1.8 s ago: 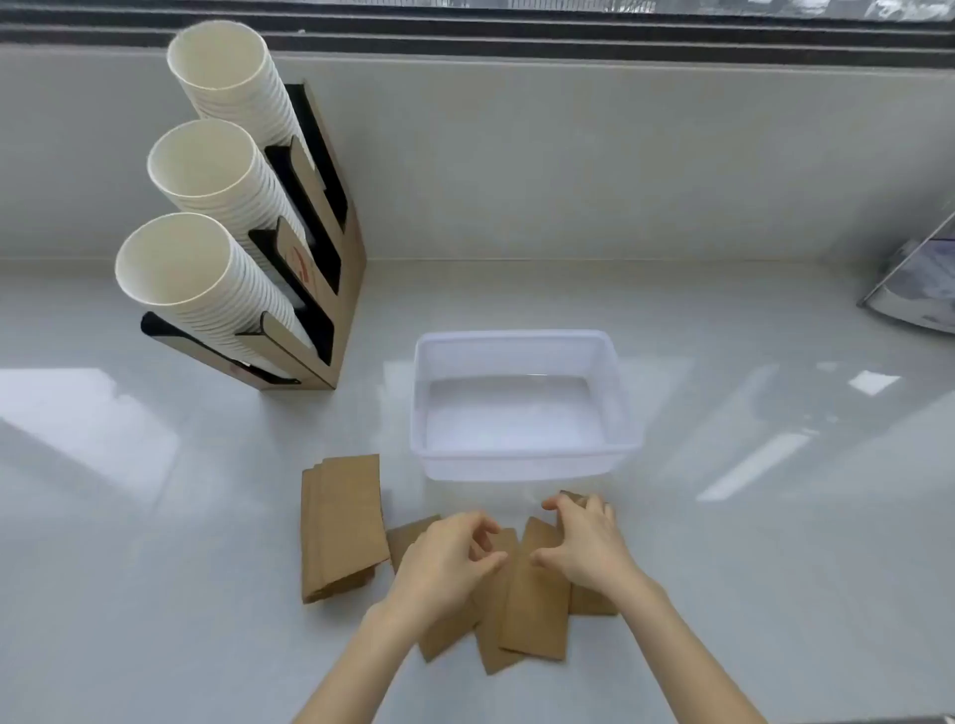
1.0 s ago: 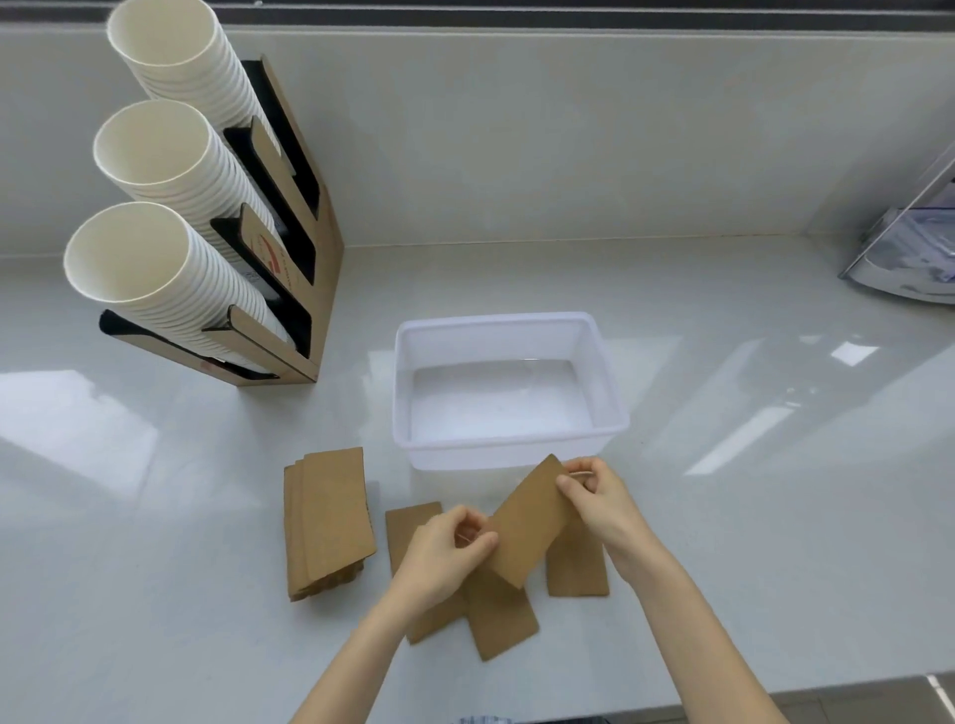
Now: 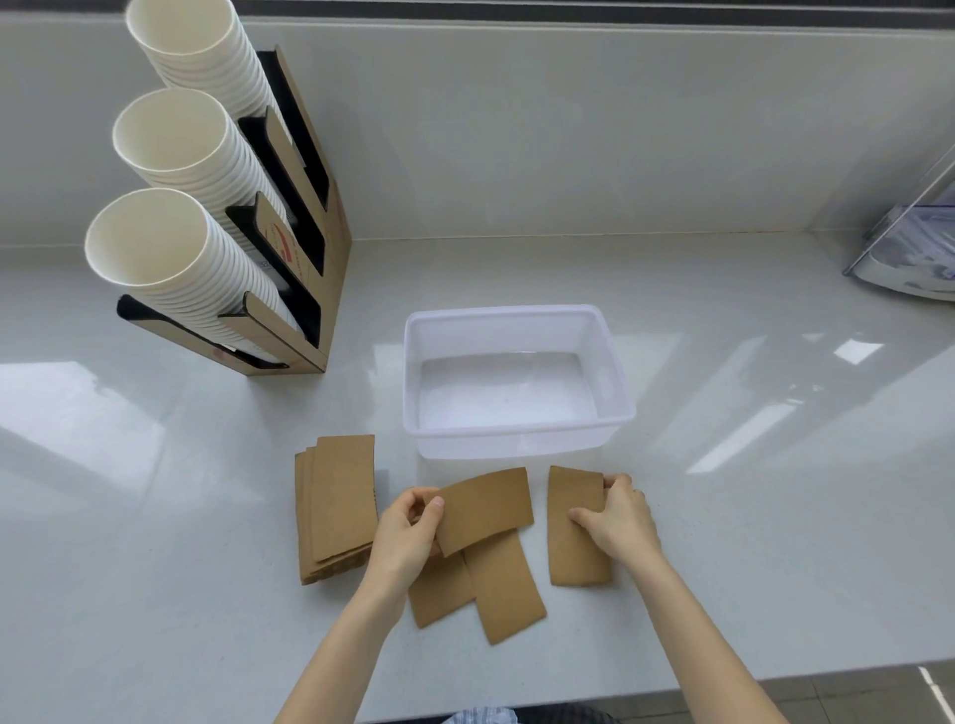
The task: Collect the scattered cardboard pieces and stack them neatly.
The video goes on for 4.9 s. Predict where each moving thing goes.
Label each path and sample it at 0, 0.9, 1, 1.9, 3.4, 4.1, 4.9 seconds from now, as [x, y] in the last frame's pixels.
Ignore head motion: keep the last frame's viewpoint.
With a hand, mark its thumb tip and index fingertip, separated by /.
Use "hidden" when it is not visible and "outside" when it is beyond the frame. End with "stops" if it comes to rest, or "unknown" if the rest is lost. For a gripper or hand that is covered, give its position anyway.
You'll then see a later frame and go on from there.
brown cardboard sleeve: [480, 511] [469, 532] [472, 512] [442, 481] hidden hidden hidden
brown cardboard sleeve: [577, 525] [504, 487] [494, 498] [445, 504] hidden hidden hidden
brown cardboard sleeve: [503, 582] [503, 582] [503, 582] [497, 576] [453, 500] [355, 495] [372, 488]
brown cardboard sleeve: [436, 570] [436, 570] [436, 570] [436, 570] [436, 570] [414, 559] [508, 515]
left hand: [438, 492]/[451, 496] [442, 500]/[452, 495] [449, 501]/[450, 494] [412, 494]/[412, 477] [411, 495]/[409, 470] [304, 493]/[301, 467] [324, 486]/[324, 460]
right hand: [570, 505]/[602, 487] [545, 501]/[542, 516] [539, 508]/[538, 522] [491, 547]/[521, 525] [515, 480]/[508, 491] [406, 565]/[452, 520] [524, 518]/[510, 506]

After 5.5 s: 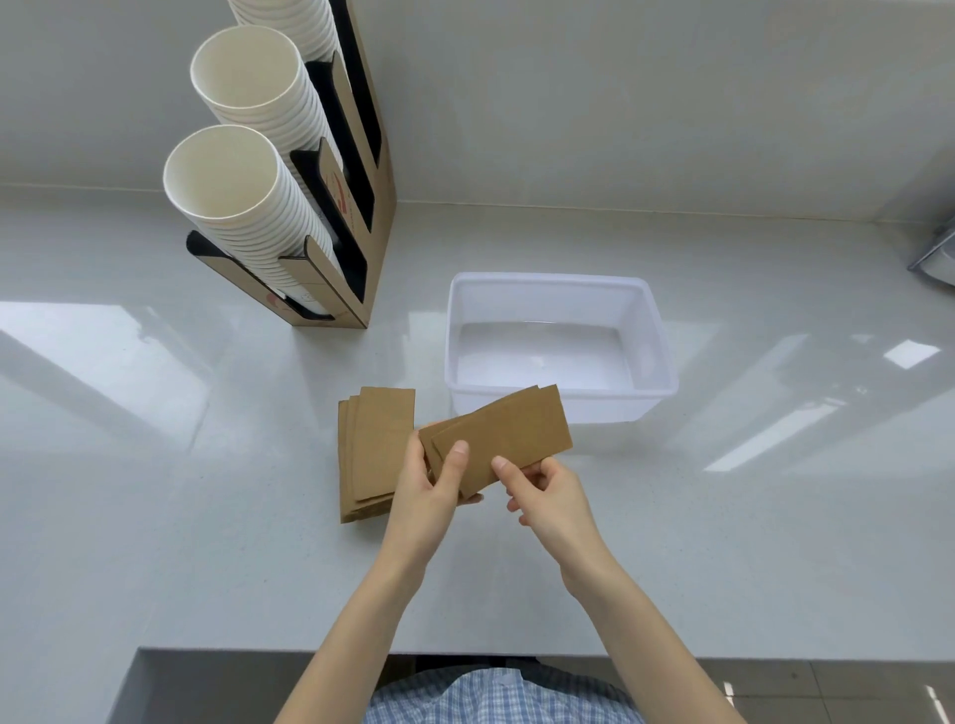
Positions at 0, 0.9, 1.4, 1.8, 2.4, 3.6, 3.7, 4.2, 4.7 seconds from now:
brown cardboard sleeve: [500, 437] [532, 475] [532, 476] [536, 468] [454, 435] [379, 423] [378, 428] [374, 437] [376, 441]
left hand: [459, 439]/[462, 424] [489, 482]/[498, 441] [488, 487]/[487, 448] [488, 467]/[491, 452] [419, 394]/[429, 378] [357, 396]/[353, 376] [356, 401]/[350, 378] [356, 410]/[335, 391] [359, 420]/[366, 429]
right hand: [494, 454]/[500, 473] [578, 485]/[562, 449] [572, 480]/[556, 452] [571, 468]/[560, 448] [469, 418]/[456, 410] [401, 410]/[401, 403] [398, 417]/[401, 409] [391, 425]/[408, 414] [393, 432]/[394, 436]

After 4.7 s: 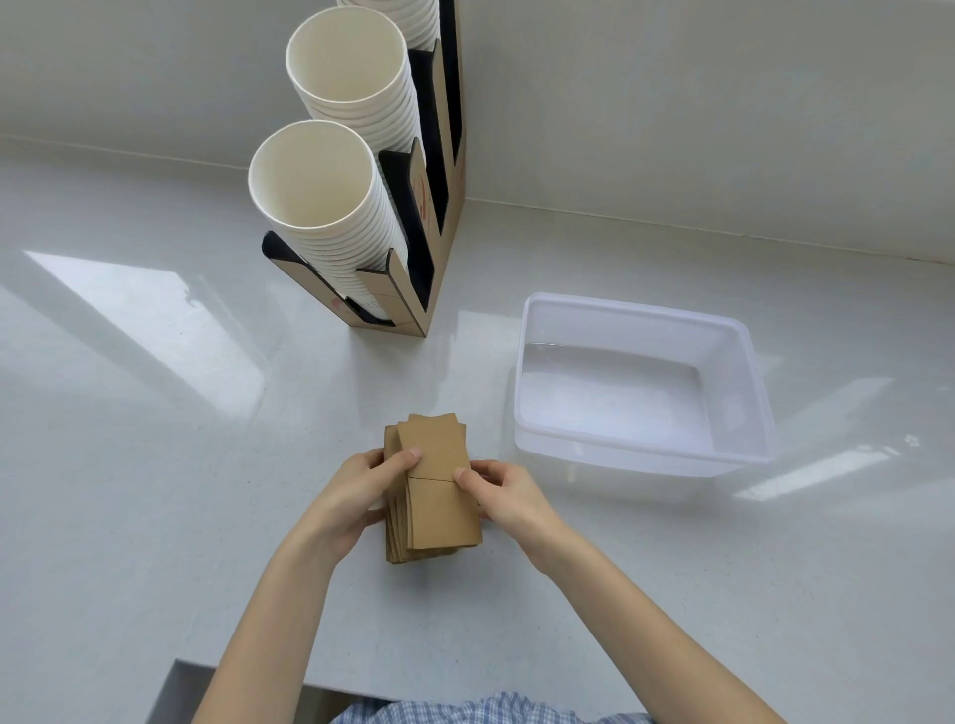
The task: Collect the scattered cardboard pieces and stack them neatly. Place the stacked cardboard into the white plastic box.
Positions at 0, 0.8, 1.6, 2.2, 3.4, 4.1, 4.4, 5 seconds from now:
stack of brown cardboard sleeves: [427, 493] [442, 502] [465, 464] [585, 517] [595, 527] [593, 531] [593, 530] [601, 525]
left hand: [418, 448]/[422, 455] [455, 472]/[433, 446] [474, 463]/[449, 419] [549, 563]/[526, 470] [583, 575]/[554, 464] [578, 571]/[573, 467] [579, 561]/[592, 467] [594, 566]/[592, 477]
right hand: [454, 466]/[451, 465] [465, 482]/[459, 476] [478, 506]/[481, 457] [604, 570]/[623, 477] [618, 577]/[650, 478] [623, 576]/[626, 496] [625, 578]/[626, 498] [633, 575]/[636, 487]

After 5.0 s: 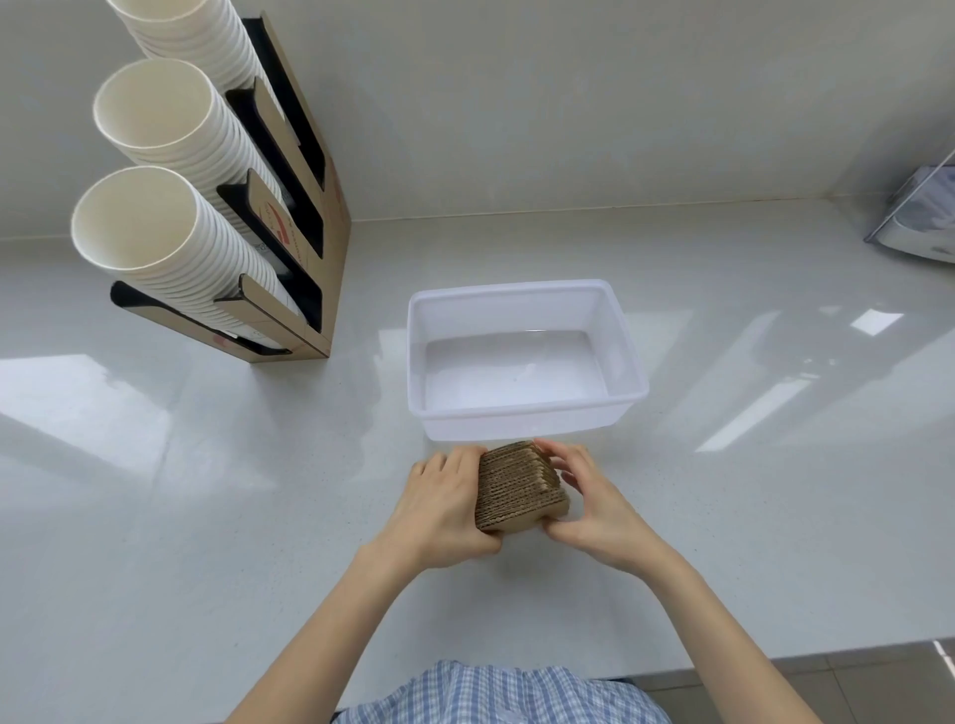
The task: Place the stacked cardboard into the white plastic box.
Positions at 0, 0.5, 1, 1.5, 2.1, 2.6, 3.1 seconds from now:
stack of brown cardboard sleeves: [507, 488] [504, 443] [519, 319] [524, 306] [570, 321] [586, 341] [585, 351]
left hand: [505, 527]/[493, 447] [516, 463]/[487, 414] [538, 325]/[501, 307] [547, 297]/[522, 313] [589, 319]/[576, 328] [601, 340]/[591, 353] [607, 325]/[576, 344]
right hand: [539, 525]/[527, 444] [525, 439]/[526, 375] [543, 315]/[545, 277] [617, 303]/[614, 286] [607, 294]/[605, 278] [591, 295]/[584, 283] [594, 308]/[581, 294]

